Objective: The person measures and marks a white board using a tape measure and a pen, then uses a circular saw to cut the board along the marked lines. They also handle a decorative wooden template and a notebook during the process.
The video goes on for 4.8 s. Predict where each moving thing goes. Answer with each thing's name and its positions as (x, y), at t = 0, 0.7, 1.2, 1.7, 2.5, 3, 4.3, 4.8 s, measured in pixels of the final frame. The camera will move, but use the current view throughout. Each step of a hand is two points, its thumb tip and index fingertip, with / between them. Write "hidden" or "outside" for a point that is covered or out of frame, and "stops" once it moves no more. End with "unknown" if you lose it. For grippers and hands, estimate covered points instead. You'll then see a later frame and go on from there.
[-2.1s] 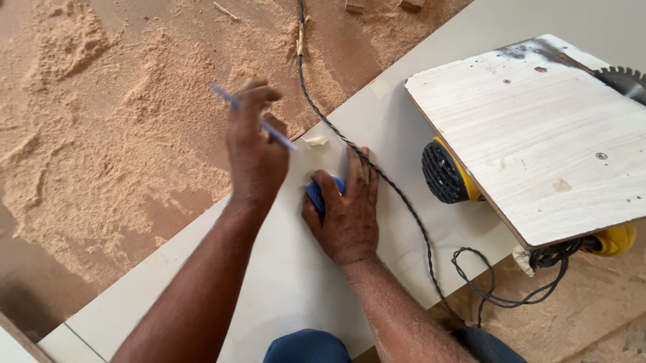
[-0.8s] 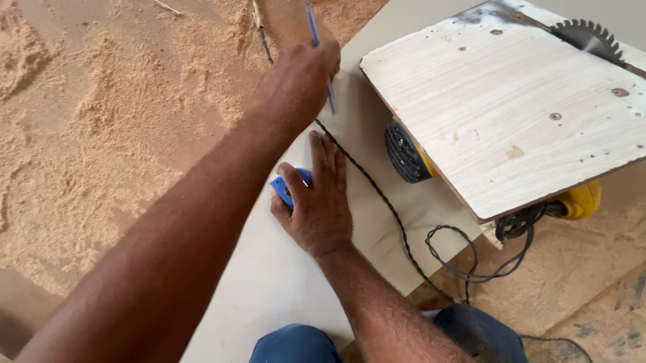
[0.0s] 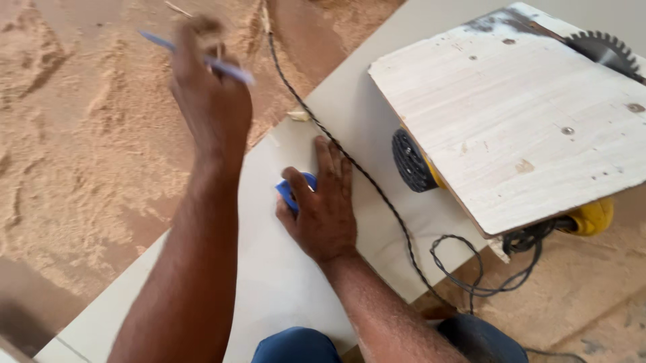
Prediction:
blue pen: (198, 57) (194, 116) (255, 137) (250, 152) (159, 148) (143, 144) outside outside
blue and white tape measure: (296, 190) (293, 194) (294, 191) (294, 191) (297, 191) (306, 182) (348, 243) (342, 250)
small white notebook: hidden hidden hidden hidden hidden hidden outside (422, 342)
small crumpled cream scrap: (298, 116) (282, 140) (273, 153) (271, 143) (227, 134) (203, 129) stops
left hand: (212, 44)/(218, 30) (214, 112)/(211, 100) (276, 151)/(262, 149) (274, 154)/(267, 140) (162, 131)/(170, 130) (163, 123)/(157, 138) outside outside
right hand: (282, 200)/(288, 171) (277, 199)/(286, 172) (278, 198)/(288, 170) (280, 198)/(289, 173) (280, 195)/(289, 171) (290, 185)/(294, 157) (341, 252)/(337, 233) (333, 260)/(336, 238)

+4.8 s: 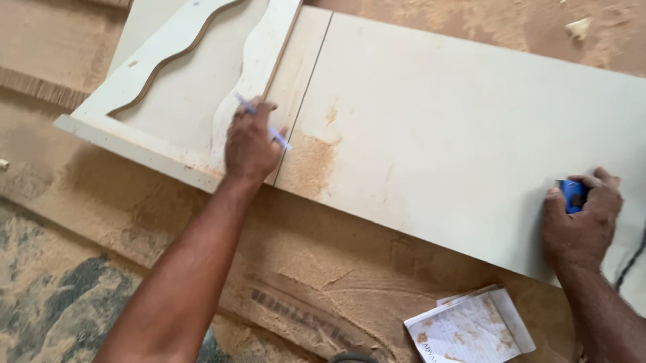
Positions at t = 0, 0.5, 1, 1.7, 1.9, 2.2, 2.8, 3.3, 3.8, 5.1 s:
blue pen: (262, 121) (266, 116) (268, 107) (269, 108) (269, 107) (272, 109) (517, 275) (458, 247) outside (242, 216)
blue and white tape measure: (572, 196) (559, 192) (561, 185) (565, 186) (564, 184) (569, 185) outside (524, 254) (573, 265) (540, 288)
white triangular template with wavy cutout: (187, 91) (178, 100) (175, 98) (197, 98) (201, 97) (210, 95) (256, 153) stops
small white notebook: (469, 329) (469, 329) (469, 329) (469, 329) (469, 329) (469, 329) (469, 329) (469, 329) (480, 353) (469, 355)
left hand: (285, 132)/(271, 106) (282, 123)/(273, 100) (282, 125)/(274, 98) (283, 120)/(274, 102) (286, 123)/(274, 103) (290, 117)/(278, 99) (512, 286)/(558, 256) (503, 246)/(486, 245) outside (259, 211)/(258, 205)
right hand: (555, 193)/(577, 185) (545, 194)/(572, 178) (545, 184)/(574, 171) (549, 186)/(574, 173) (550, 185)/(573, 172) (552, 183)/(577, 173) outside (500, 260)/(515, 236) (542, 255)/(563, 236) (525, 298)/(532, 285)

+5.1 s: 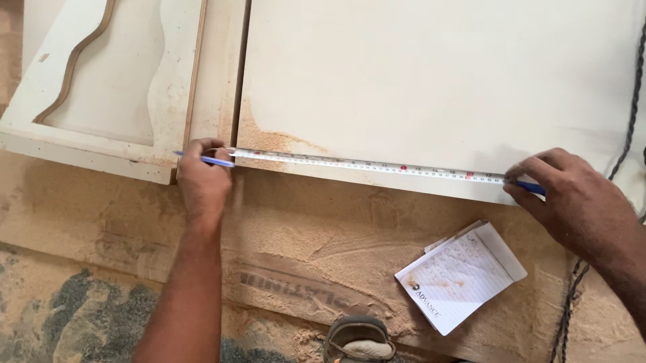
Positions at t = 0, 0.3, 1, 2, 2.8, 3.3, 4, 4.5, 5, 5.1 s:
blue pen: (205, 159) (219, 158) (299, 171) (445, 177) (438, 179) (429, 168) (271, 230) (216, 223) stops
blue and white tape measure: (527, 186) (520, 183) (543, 175) (565, 162) (571, 162) (569, 161) (424, 222) (369, 306) (428, 297) (428, 297)
white triangular template with wavy cutout: (111, 81) (111, 81) (111, 81) (111, 81) (111, 81) (111, 81) (111, 81) (92, 30) (306, 49) (369, 54)
small white notebook: (460, 276) (460, 276) (460, 276) (460, 276) (460, 276) (460, 276) (460, 276) (460, 276) (424, 264) (423, 266)
left hand: (224, 151)/(222, 145) (239, 147)/(233, 145) (361, 137)/(365, 153) (501, 168)/(498, 166) (498, 170)/(495, 166) (494, 161)/(496, 158) (269, 253)/(261, 247) (98, 157)/(97, 107) unknown
right hand: (513, 198)/(519, 185) (511, 198)/(509, 181) (512, 200)/(512, 178) (505, 192)/(520, 168) (502, 194)/(519, 170) (499, 191)/(516, 171) (366, 238)/(364, 200) (364, 300)/(371, 271) (421, 274)/(449, 225) (425, 271)/(450, 224)

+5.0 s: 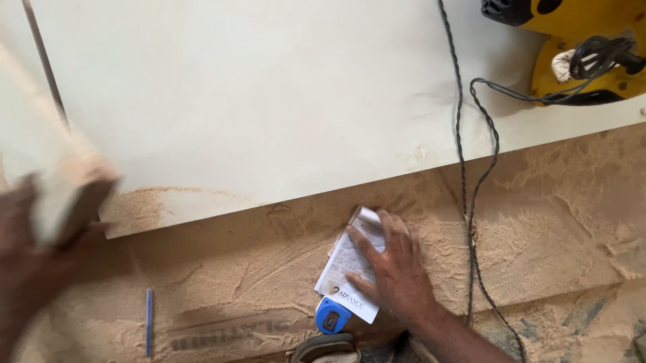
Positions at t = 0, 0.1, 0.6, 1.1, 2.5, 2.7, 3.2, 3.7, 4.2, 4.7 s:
white triangular template with wavy cutout: (24, 160) (87, 140) (224, 145) (263, 130) (304, 72) (315, 65) (335, 52) (298, 26) outside outside
small white notebook: (353, 264) (353, 267) (384, 267) (318, 294) (412, 191) stops
right hand: (349, 279)/(350, 222) (351, 275)/(350, 220) (415, 241)/(417, 229) (342, 260)/(342, 264) (358, 118)/(370, 79) (356, 118)/(368, 77) (355, 116)/(369, 74) (360, 100)/(385, 46) (390, 92)/(413, 32) outside/(613, 83)

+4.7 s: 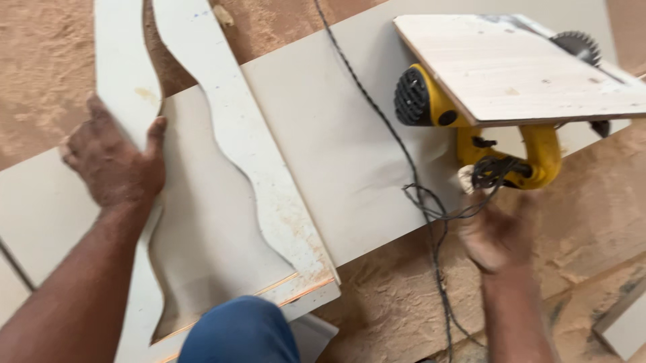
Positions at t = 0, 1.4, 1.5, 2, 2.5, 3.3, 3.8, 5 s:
yellow circular saw with wooden base plate: (500, 103) (540, 205) (582, 201) (563, 262) (456, 297) (459, 313) (452, 312) (437, 305)
white triangular template with wavy cutout: (207, 171) (194, 255) stops
left hand: (163, 128)/(85, 100) (163, 161)/(88, 137) (164, 162)/(88, 136) (165, 169)/(90, 147) (155, 169)/(86, 154) (167, 180)/(94, 163) (165, 182)/(93, 164) (171, 176)/(99, 155)
right hand: (536, 190)/(479, 183) (558, 232)/(566, 258) (601, 214)/(604, 248) (528, 311)/(523, 304) outside/(466, 336) outside/(443, 343) outside/(445, 345) outside/(441, 347)

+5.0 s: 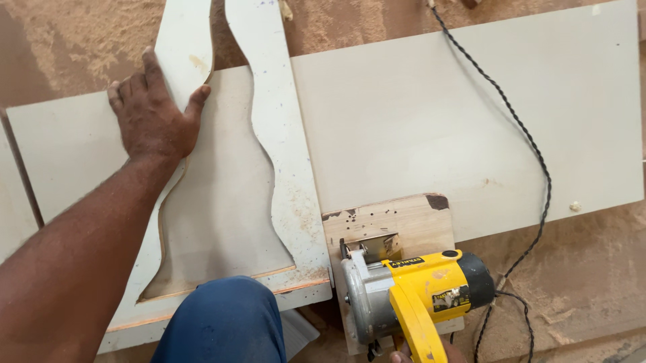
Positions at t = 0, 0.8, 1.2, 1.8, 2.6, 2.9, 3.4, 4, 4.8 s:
yellow circular saw with wooden base plate: (408, 288) (407, 277) (407, 273) (406, 262) (405, 249) (403, 239) (397, 221) (391, 193) (383, 162)
right hand: (395, 346)/(403, 322) (395, 331)/(403, 306) (396, 324)/(403, 311) (392, 313)/(400, 293) (387, 292)/(396, 283) (384, 280)/(395, 283) (379, 261)/(387, 265) (370, 230)/(378, 244) (359, 191)/(368, 205)

